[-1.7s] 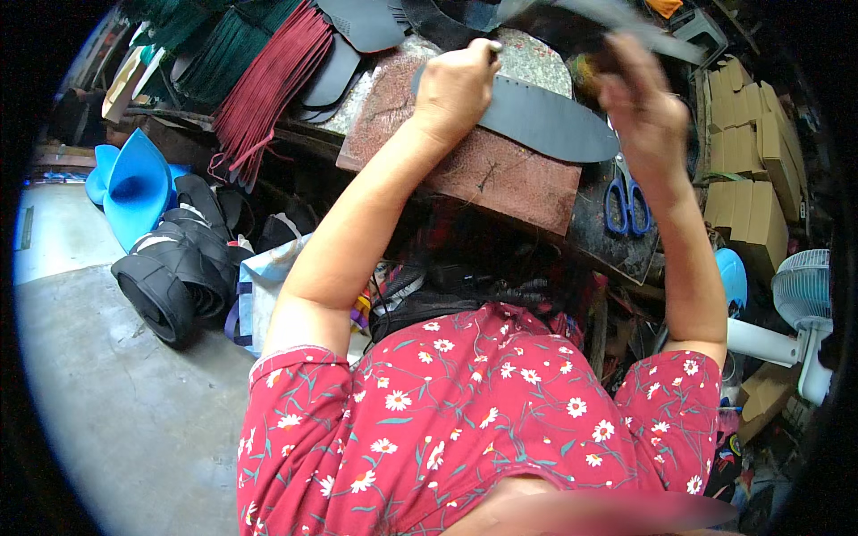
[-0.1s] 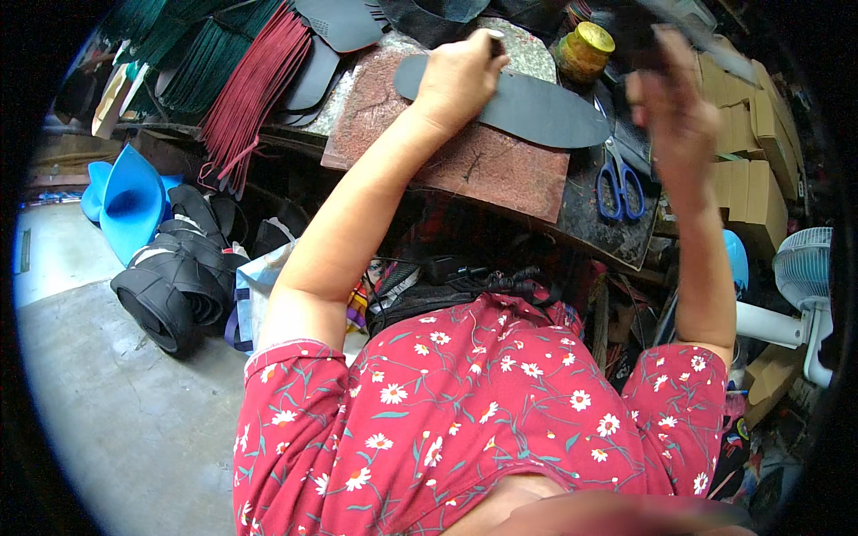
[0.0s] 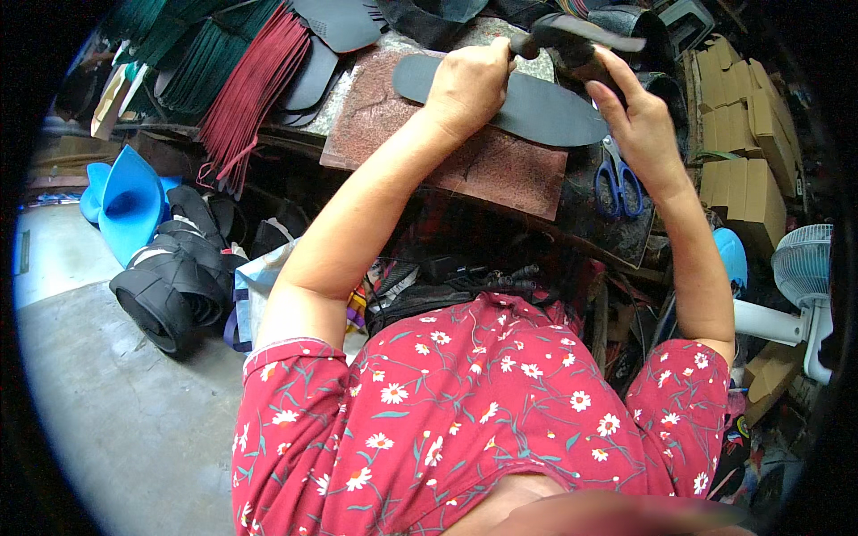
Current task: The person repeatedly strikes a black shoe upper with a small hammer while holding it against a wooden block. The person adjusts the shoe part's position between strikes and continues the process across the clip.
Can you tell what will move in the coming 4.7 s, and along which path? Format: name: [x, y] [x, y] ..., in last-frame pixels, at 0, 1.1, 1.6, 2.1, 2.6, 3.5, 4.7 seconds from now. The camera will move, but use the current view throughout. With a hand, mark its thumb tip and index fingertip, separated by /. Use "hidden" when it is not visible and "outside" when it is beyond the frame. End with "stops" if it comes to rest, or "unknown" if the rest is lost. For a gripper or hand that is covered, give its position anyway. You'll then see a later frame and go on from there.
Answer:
small hammer with black wrapped neck: [579, 51] [569, 72] [556, 40] [640, 7] [568, 61] [580, 72] [610, 35]
metal hole punch: [512, 51] [430, 42] [488, 47] [445, 45] [437, 35] [459, 44] [529, 52]
left hand: [506, 59]/[494, 51] [447, 41]/[444, 42] [491, 62]/[477, 53] [453, 41]/[454, 44] [443, 30]/[449, 30] [466, 38]/[466, 42] [534, 67]/[522, 53]
right hand: [599, 75]/[601, 36] [586, 98]/[587, 75] [567, 70]/[569, 37] [652, 51]/[645, 11] [586, 84]/[587, 62] [597, 97]/[598, 72] [631, 80]/[630, 34]

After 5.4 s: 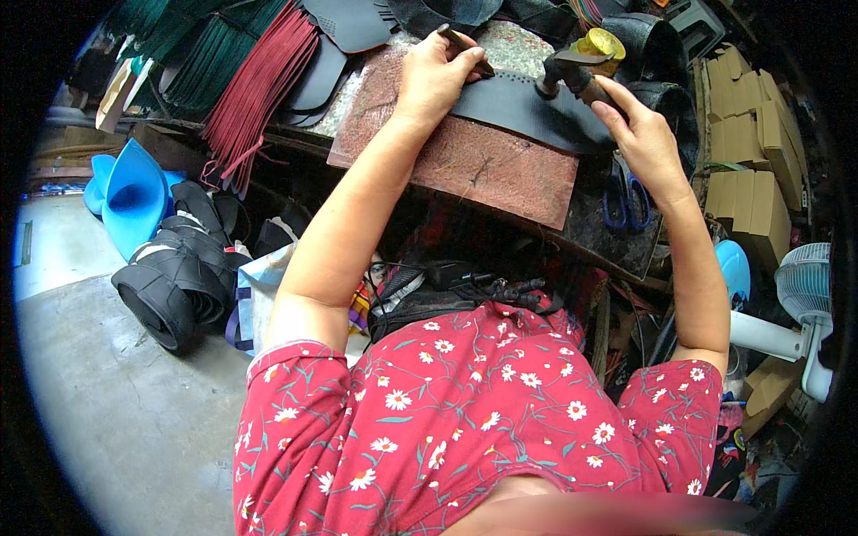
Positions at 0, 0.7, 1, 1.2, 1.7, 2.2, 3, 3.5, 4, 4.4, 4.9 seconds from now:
small hammer with black wrapped neck: [579, 78] [597, 67] [655, 49] [606, 63] [599, 55] [576, 84] [584, 76] [600, 56] [580, 86] [648, 51] [534, 134]
metal hole punch: [465, 48] [475, 49] [514, 50] [479, 48] [532, 60] [470, 49] [480, 51] [513, 54] [475, 50] [517, 59] [446, 35]
left hand: [481, 50]/[477, 48] [488, 47]/[486, 49] [518, 62]/[508, 51] [493, 45]/[488, 47] [537, 77]/[524, 64] [482, 49]/[479, 49] [493, 51]/[491, 52] [522, 62]/[509, 50] [491, 51]/[485, 52] [523, 75]/[511, 60] [469, 44]/[453, 49]
right hand: [598, 103]/[599, 79] [617, 97]/[617, 66] [646, 89]/[650, 40] [619, 99]/[623, 70] [619, 94]/[620, 56] [591, 113]/[594, 87] [602, 106]/[606, 83] [607, 96]/[610, 66] [598, 112]/[599, 87] [642, 90]/[641, 43] [554, 163]/[551, 121]

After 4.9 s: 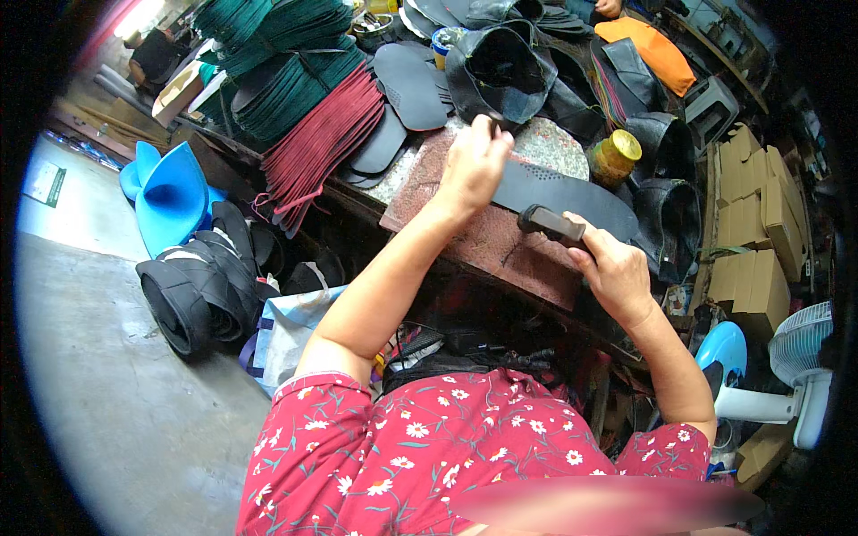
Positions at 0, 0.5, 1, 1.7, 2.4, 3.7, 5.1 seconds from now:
small hammer with black wrapped neck: [556, 226] [506, 243] [508, 244] [517, 245] [617, 182] [587, 177] [599, 170]
metal hole punch: [495, 129] [506, 138] hidden hidden [550, 221] [489, 133] [499, 131]
black sole-shaped shoe piece: [552, 196] [558, 180] [407, 71] [418, 85] stops
left hand: [513, 140]/[498, 143] [512, 162]/[502, 139] [425, 96]/[398, 90] [335, 69]/[335, 56] [535, 222]/[536, 217] [499, 132]/[496, 130] [508, 127]/[508, 129]
right hand: [571, 253]/[572, 216] [538, 264]/[523, 234] [541, 263]/[524, 232] [547, 265]/[531, 231] [622, 212]/[629, 182] [598, 195]/[600, 175] [607, 192]/[611, 172]

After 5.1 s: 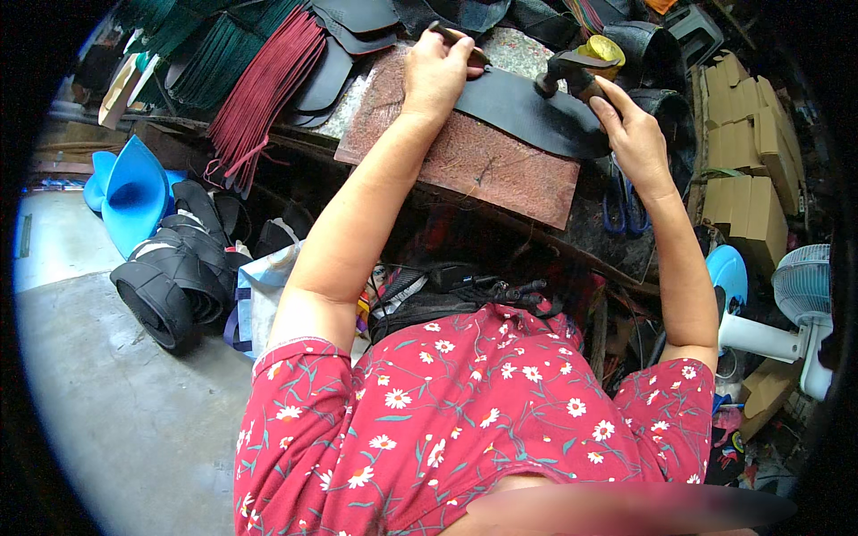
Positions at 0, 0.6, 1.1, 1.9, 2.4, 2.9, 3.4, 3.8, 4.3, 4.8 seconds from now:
small hammer with black wrapped neck: [579, 78] [667, 40] [599, 68] [619, 59] [615, 72] [590, 92] [612, 71] [588, 98] [609, 53] [574, 82]
metal hole punch: [459, 44] [472, 47] [469, 47] [494, 56] [496, 56] [500, 54] [546, 73] [443, 23] [462, 47] [461, 43]
black sole-shaped shoe piece: [512, 106] [520, 112] [520, 107] [515, 113] [522, 113] [518, 115] [532, 122] [514, 112] [519, 117] [513, 111]
left hand: [468, 38]/[468, 41] [482, 45]/[478, 44] [483, 42]/[482, 45] [505, 59]/[499, 55] [504, 52]/[502, 53] [512, 55]/[509, 54] [551, 86]/[540, 71] [454, 18]/[455, 16] [477, 48]/[467, 47] [473, 39]/[474, 41]
right hand: [591, 101]/[593, 80] [680, 84]/[673, 41] [613, 93]/[615, 74] [637, 97]/[635, 66] [632, 104]/[633, 82] [602, 116]/[605, 99] [633, 98]/[631, 67] [600, 119]/[603, 100] [632, 85]/[627, 59] [594, 106]/[593, 90]

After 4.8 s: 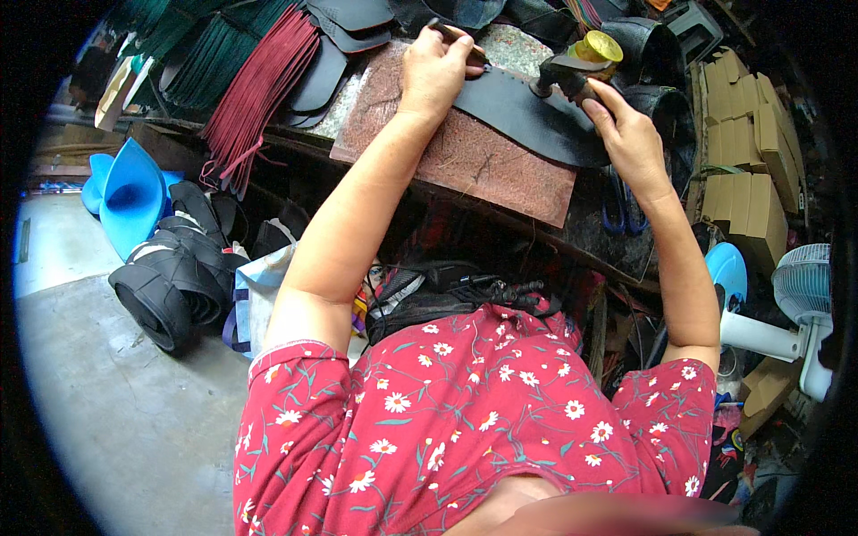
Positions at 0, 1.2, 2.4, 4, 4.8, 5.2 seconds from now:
small hammer with black wrapped neck: [571, 79] [670, 48] [598, 90] [614, 6] [592, 59] [624, 47]
metal hole punch: [457, 40] [507, 46] [503, 53] [468, 43] [489, 42] [490, 50]
left hand: [469, 36]/[469, 38] [516, 60]/[504, 49] [513, 54]/[508, 51] [483, 48]/[474, 41] [509, 60]/[500, 52] [503, 55]/[494, 51]
right hand: [591, 103]/[591, 87] [646, 80]/[649, 38] [616, 109]/[617, 91] [629, 46]/[618, 20] [609, 84]/[608, 56] [641, 86]/[634, 59]

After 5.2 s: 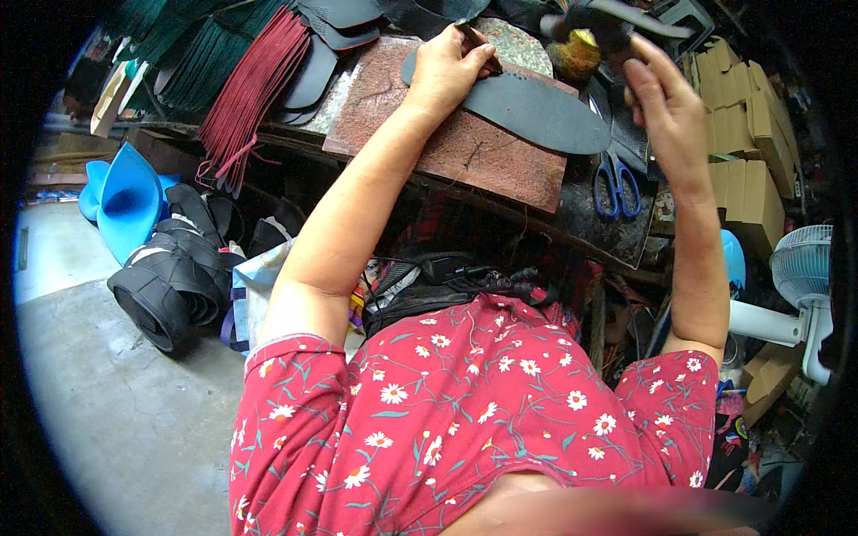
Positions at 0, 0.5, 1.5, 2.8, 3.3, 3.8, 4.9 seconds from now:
small hammer with black wrapped neck: [610, 32] [591, 71] [575, 81] [597, 56] [702, 50] [582, 82] [628, 35]
metal hole punch: [479, 43] [475, 42] [457, 40] [515, 46] [497, 45] [452, 29] [484, 45]
left hand: [491, 47]/[482, 44] [487, 39]/[485, 41] [469, 41]/[465, 41] [515, 63]/[508, 50] [515, 59]/[498, 47] [466, 31]/[464, 30] [496, 53]/[486, 42]
right hand: [628, 70]/[621, 45] [607, 93]/[605, 76] [588, 102]/[591, 83] [605, 85]/[601, 69] [693, 79]/[687, 30] [597, 103]/[599, 85] [641, 73]/[639, 40]

